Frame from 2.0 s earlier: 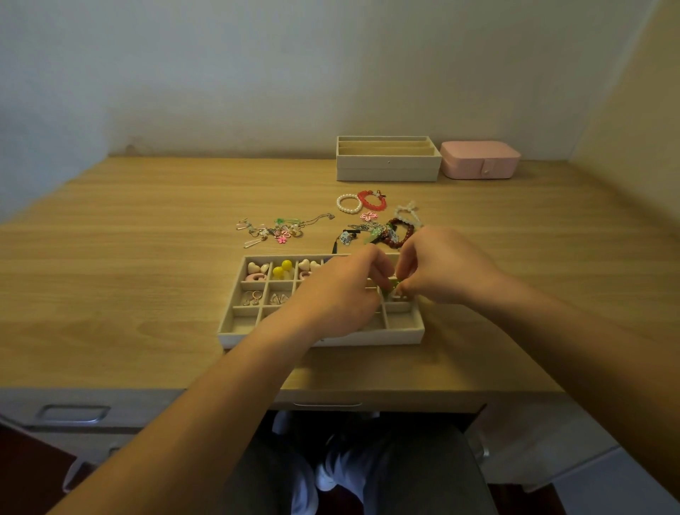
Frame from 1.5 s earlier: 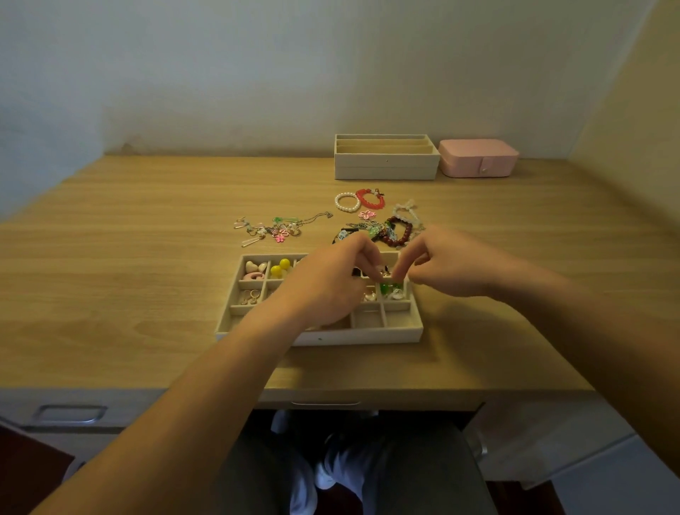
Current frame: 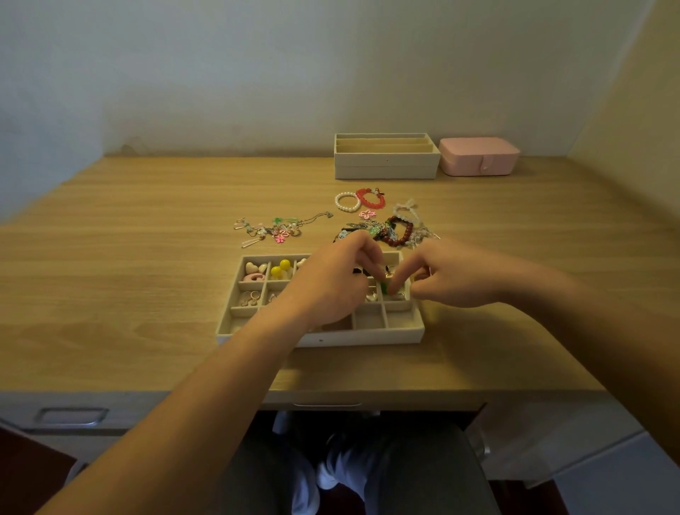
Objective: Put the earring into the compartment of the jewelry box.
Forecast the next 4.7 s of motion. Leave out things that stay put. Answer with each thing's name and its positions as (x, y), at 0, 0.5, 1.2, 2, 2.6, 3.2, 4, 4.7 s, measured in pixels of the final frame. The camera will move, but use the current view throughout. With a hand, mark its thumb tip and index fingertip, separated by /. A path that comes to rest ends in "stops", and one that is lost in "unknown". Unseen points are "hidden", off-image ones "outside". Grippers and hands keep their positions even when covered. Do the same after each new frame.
pale green dangling earring: (278, 221) (278, 221) (278, 221) (278, 221) (270, 200) (302, 177) (324, 178) (317, 187)
thin metal chain with charms: (314, 217) (314, 217) (314, 217) (299, 218) (289, 218) (282, 207) (299, 203) (292, 219)
left hand: (353, 281)/(381, 261) (355, 282)/(383, 263) (354, 282)/(381, 262) (248, 223)/(256, 219) (260, 194)/(266, 186) (270, 189)/(279, 181) (290, 210)/(293, 198) (300, 203)/(306, 200)
right hand: (405, 283)/(382, 291) (405, 286)/(381, 285) (402, 285)/(381, 282) (300, 211)/(283, 211) (275, 198)/(275, 202) (310, 175)/(305, 172) (329, 175)/(325, 165) (319, 184)/(314, 173)

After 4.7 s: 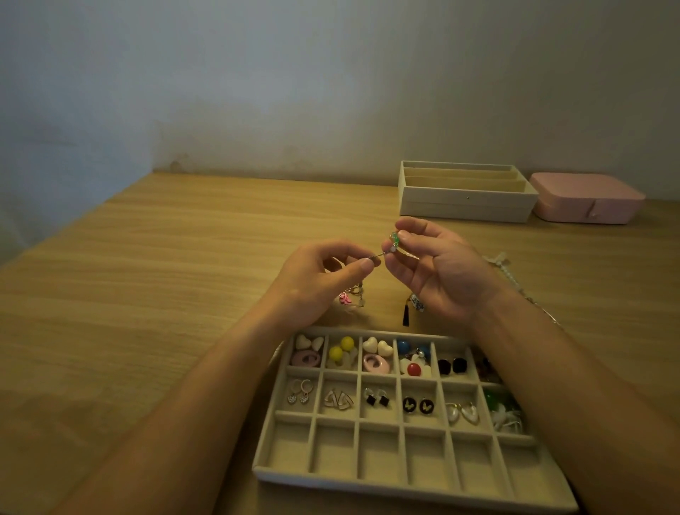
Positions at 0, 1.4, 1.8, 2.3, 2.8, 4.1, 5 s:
cream compartment jewelry tray: (401, 408) (401, 408) (401, 408) (401, 408) (401, 408) (399, 412) (442, 437)
pale green dangling earring: (395, 241) (390, 274) (402, 249) (432, 245) (423, 243) (372, 314) (339, 397)
thin metal chain with charms: (359, 281) (360, 280) (350, 266) (398, 233) (399, 274) stops
left hand: (372, 262)/(378, 257) (365, 263)/(372, 264) (360, 232)/(370, 236) (412, 179)/(412, 183) (394, 240)/(398, 228) (299, 385)/(289, 370) (334, 353)/(332, 355)
right hand: (397, 236)/(392, 221) (371, 259)/(366, 259) (408, 223)/(404, 220) (450, 220)/(444, 218) (433, 222)/(428, 221) (368, 279)/(358, 279) (321, 372)/(318, 355)

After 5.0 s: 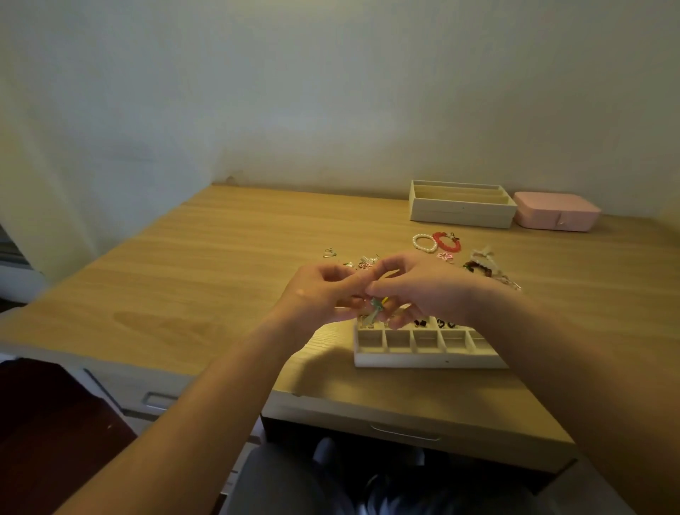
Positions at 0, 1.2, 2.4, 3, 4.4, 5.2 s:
pale green dangling earring: (375, 308) (387, 298) hidden hidden (369, 345) (369, 345)
left hand: (376, 273)/(371, 284) (369, 317)/(373, 306) (355, 334)/(373, 343) (337, 336)/(369, 340) (341, 276)/(355, 275) (377, 233)/(387, 233)
right hand: (366, 291)/(362, 285) (384, 295)/(381, 281) (368, 334)/(360, 312) (367, 332)/(363, 320) (416, 243)/(401, 251) (403, 260)/(401, 257)

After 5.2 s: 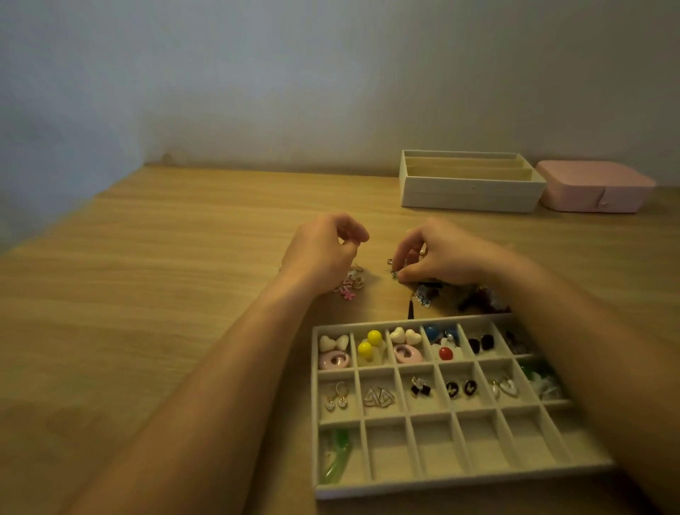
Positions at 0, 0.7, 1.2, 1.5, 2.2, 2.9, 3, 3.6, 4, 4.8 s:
pale green dangling earring: hidden hidden hidden hidden hidden hidden hidden (431, 241) (422, 225) (416, 229)
thin metal chain with charms: (394, 269) (381, 261) (375, 265) (376, 269) (373, 267) stops
left hand: (354, 235)/(369, 235) (316, 267)/(331, 245) (291, 257)/(310, 258) (314, 279)/(319, 271) (412, 228)/(414, 222) (359, 213)/(368, 219) (353, 219)/(364, 226) (417, 238)/(435, 230) (412, 235)/(416, 230) (405, 232)/(408, 219)
right hand: (393, 273)/(389, 269) (390, 221)/(383, 225) (382, 230)/(375, 231) (391, 238)/(379, 237) (435, 202)/(430, 211) (456, 306)/(450, 305) (455, 303)/(450, 304) (432, 219)/(423, 214) (430, 227)/(420, 207) (416, 230)/(413, 240)

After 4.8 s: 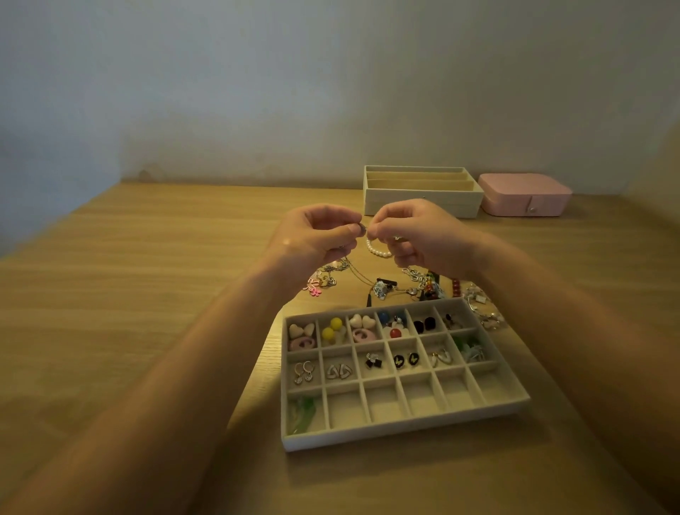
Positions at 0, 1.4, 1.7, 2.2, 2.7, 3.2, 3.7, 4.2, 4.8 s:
pale green dangling earring: (368, 231) (369, 246) (338, 273) (321, 308) (304, 328) (324, 349) (318, 394) (314, 381) (319, 398)
left hand: (358, 234)/(360, 223) (349, 227)/(348, 234) (331, 235)/(331, 242) (321, 267)/(313, 275) (298, 305)/(319, 323) (306, 389)/(303, 367) (310, 395)/(303, 404) (318, 406)/(317, 396) (316, 412)/(315, 403)
right hand: (367, 233)/(366, 241) (373, 220)/(356, 240) (355, 272)/(339, 279) (319, 277)/(316, 272) (298, 316)/(299, 298) (325, 340)/(329, 324) (319, 377)/(320, 360) (302, 363)/(305, 344) (314, 391)/(314, 372)

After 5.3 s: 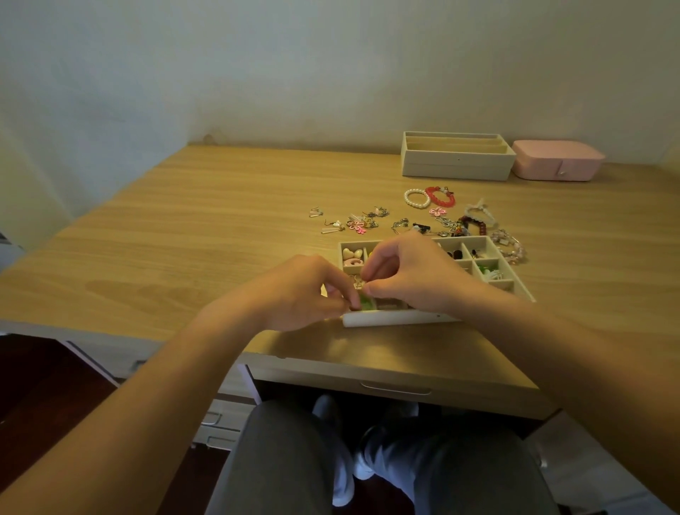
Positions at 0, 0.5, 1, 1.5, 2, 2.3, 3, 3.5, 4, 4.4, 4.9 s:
pale green dangling earring: (365, 302) (364, 304) (365, 303) (350, 299) (347, 292) stops
pink flower earring: (360, 229) (360, 229) (360, 229) (360, 229) (360, 229) (363, 231) (367, 213) (367, 204) (375, 198) (369, 185) (380, 202)
left hand: (350, 303)/(362, 310) (337, 295)/(359, 311) (341, 286)/(359, 303) (329, 278)/(342, 295) (352, 215)/(362, 212) (365, 228)/(365, 223) (367, 215)/(364, 215) (364, 186)/(369, 195) (358, 170)/(370, 195) (369, 190)/(368, 186) (376, 212)/(374, 205)
right hand: (360, 289)/(359, 280) (357, 290)/(352, 289) (373, 269)/(358, 276) (359, 269)/(342, 274) (384, 199)/(372, 199) (387, 201)/(377, 200) (369, 207)/(359, 203) (365, 193)/(366, 186) (373, 185)/(374, 185) (379, 183)/(372, 178) (386, 192)/(380, 191)

